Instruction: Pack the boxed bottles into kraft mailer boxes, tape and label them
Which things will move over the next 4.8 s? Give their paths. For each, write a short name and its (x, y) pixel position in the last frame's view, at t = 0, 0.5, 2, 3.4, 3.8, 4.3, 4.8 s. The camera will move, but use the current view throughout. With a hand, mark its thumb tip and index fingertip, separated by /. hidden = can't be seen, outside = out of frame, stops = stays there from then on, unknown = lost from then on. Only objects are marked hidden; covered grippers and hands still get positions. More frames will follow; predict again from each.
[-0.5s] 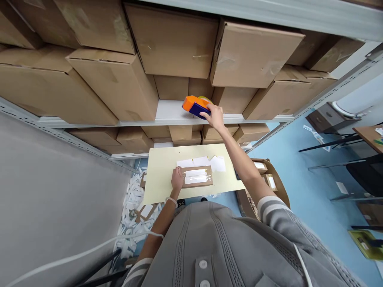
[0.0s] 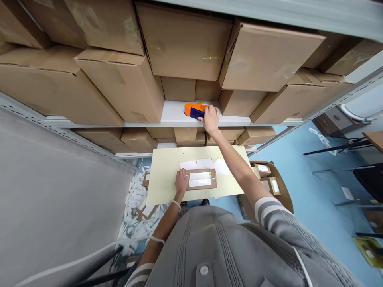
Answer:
white shipping label: hidden hidden (212, 158) (219, 166) stops
strip of white shipping labels: (196, 164) (195, 165) (211, 152) (230, 163) stops
right hand: (199, 116)/(204, 110) (199, 165)/(198, 157) (218, 162)/(218, 158) (223, 160)/(224, 159) (215, 172)/(213, 174) (214, 171)/(214, 174) (218, 169)/(214, 174)

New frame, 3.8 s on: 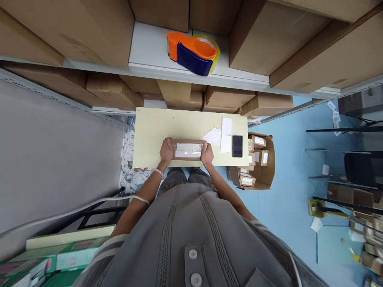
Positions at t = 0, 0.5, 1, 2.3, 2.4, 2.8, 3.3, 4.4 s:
kraft mailer box: (188, 150) (189, 149) (185, 152) (186, 153) (185, 151) (181, 154) (181, 146) (185, 143)
white shipping label: (211, 136) (211, 136) (211, 136) (211, 136) (211, 136) (211, 136) (211, 136) (227, 138)
left hand: (169, 140)/(172, 139) (170, 140)/(172, 141) (162, 142)/(168, 144) (164, 143)/(167, 143) (161, 143)/(165, 144) (156, 152)/(160, 154) (166, 159)/(166, 163) (209, 156)/(205, 150)
right hand: (206, 144)/(205, 145) (205, 143)/(205, 146) (209, 142)/(205, 146) (206, 146)/(206, 149) (205, 147)/(205, 148) (199, 150)/(200, 149) (187, 130)/(188, 129) (223, 138)/(222, 138)

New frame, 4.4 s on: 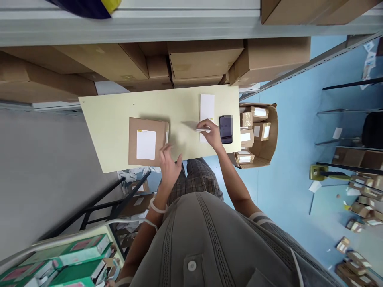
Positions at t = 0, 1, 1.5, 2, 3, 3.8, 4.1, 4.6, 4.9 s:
white shipping label: (202, 129) (206, 151) (202, 157) (198, 164) (203, 196) (155, 179) (134, 175) (116, 193) (119, 197)
white shipping label: hidden (211, 150) (219, 156) (219, 164) (218, 183) (215, 121) (207, 120) stops
left hand: (183, 155)/(176, 147) (204, 155)/(199, 161) (194, 159)/(197, 162) (179, 157)/(182, 159) (199, 186)/(200, 182) (147, 164)/(149, 162) (125, 166)/(128, 164) (121, 189)/(127, 183) (116, 198)/(126, 193)
right hand: (198, 128)/(198, 129) (212, 148)/(210, 148) (214, 148)/(214, 154) unknown

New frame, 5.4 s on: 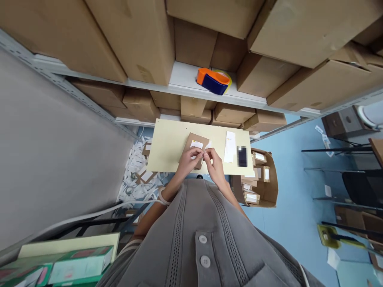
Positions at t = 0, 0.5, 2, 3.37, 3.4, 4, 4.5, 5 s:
white shipping label: (206, 148) (193, 146) (194, 148) (188, 152) (187, 153) (191, 153) (186, 154) (194, 157)
left hand: (204, 154)/(204, 156) (192, 152)/(191, 155) (195, 151)/(195, 154) (113, 178)/(115, 178) (118, 174)/(121, 175) (188, 155)/(187, 157) (181, 156)/(181, 154) (187, 163)/(186, 166)
right hand: (206, 155)/(204, 156) (193, 155)/(190, 155) (196, 152)/(195, 155) (199, 149)/(199, 151) (199, 149)/(198, 152) (188, 164)/(186, 159) (199, 153)/(200, 154) (202, 150)/(204, 152)

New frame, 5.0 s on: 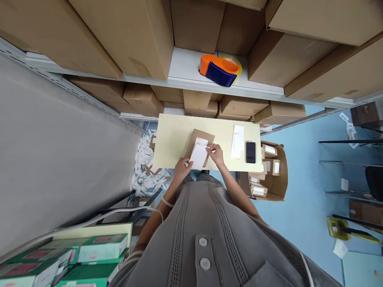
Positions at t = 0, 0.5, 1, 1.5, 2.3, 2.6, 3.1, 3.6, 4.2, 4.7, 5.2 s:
kraft mailer box: (199, 149) (199, 149) (199, 149) (199, 149) (199, 148) (199, 149) (199, 149) (199, 149) (219, 160) (238, 174) (220, 169)
white shipping label: (199, 155) (199, 148) (199, 148) (200, 149) (200, 148) (199, 149) (200, 149) (200, 148) (220, 162) (240, 175) (222, 170)
left hand: (191, 162)/(190, 165) (194, 154)/(193, 157) (194, 154)/(193, 156) (194, 152)/(190, 154) (197, 138)/(192, 140) (197, 138)/(192, 140) (185, 153)/(185, 152) (188, 161)/(188, 157) (208, 178)/(206, 170) (230, 193)/(225, 183) (218, 190)/(210, 180)
right hand: (207, 148)/(209, 150) (207, 141)/(207, 142) (207, 141)/(206, 142) (206, 141)/(211, 140) (201, 160)/(208, 159) (200, 161)/(208, 161) (205, 167)/(207, 166) (208, 166)/(209, 164) (230, 181)/(229, 179) (253, 194)/(250, 192) (235, 182)/(235, 182)

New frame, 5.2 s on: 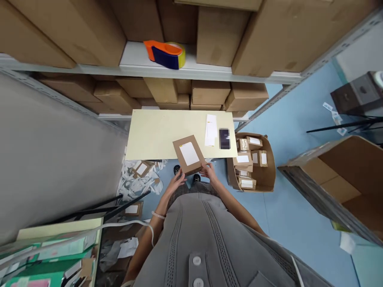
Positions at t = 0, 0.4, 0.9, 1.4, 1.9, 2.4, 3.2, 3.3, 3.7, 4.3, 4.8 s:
kraft mailer box: (189, 155) (177, 145) (150, 128) (137, 123) stops
white shipping label: (189, 154) (176, 144) (148, 126) (134, 121) stops
green and pink bottle box: hidden hidden hidden hidden outside outside outside outside outside (120, 207) (168, 162)
left hand: (185, 174)/(181, 167) (172, 163)/(171, 159) (144, 144)/(143, 143) (133, 166)/(135, 166) (139, 213)/(142, 213) (100, 276)/(110, 264) outside/(99, 279) outside/(99, 278) outside/(100, 282) (125, 223)/(128, 220) (160, 178)/(156, 174)
right hand: (202, 164)/(204, 165) (188, 152)/(192, 155) (160, 133)/(163, 136) (148, 149)/(150, 151) (154, 180)/(155, 181) (114, 227)/(116, 228) outside/(34, 274) outside/(36, 272) outside/(44, 270) (123, 213)/(131, 197) (168, 161)/(168, 163)

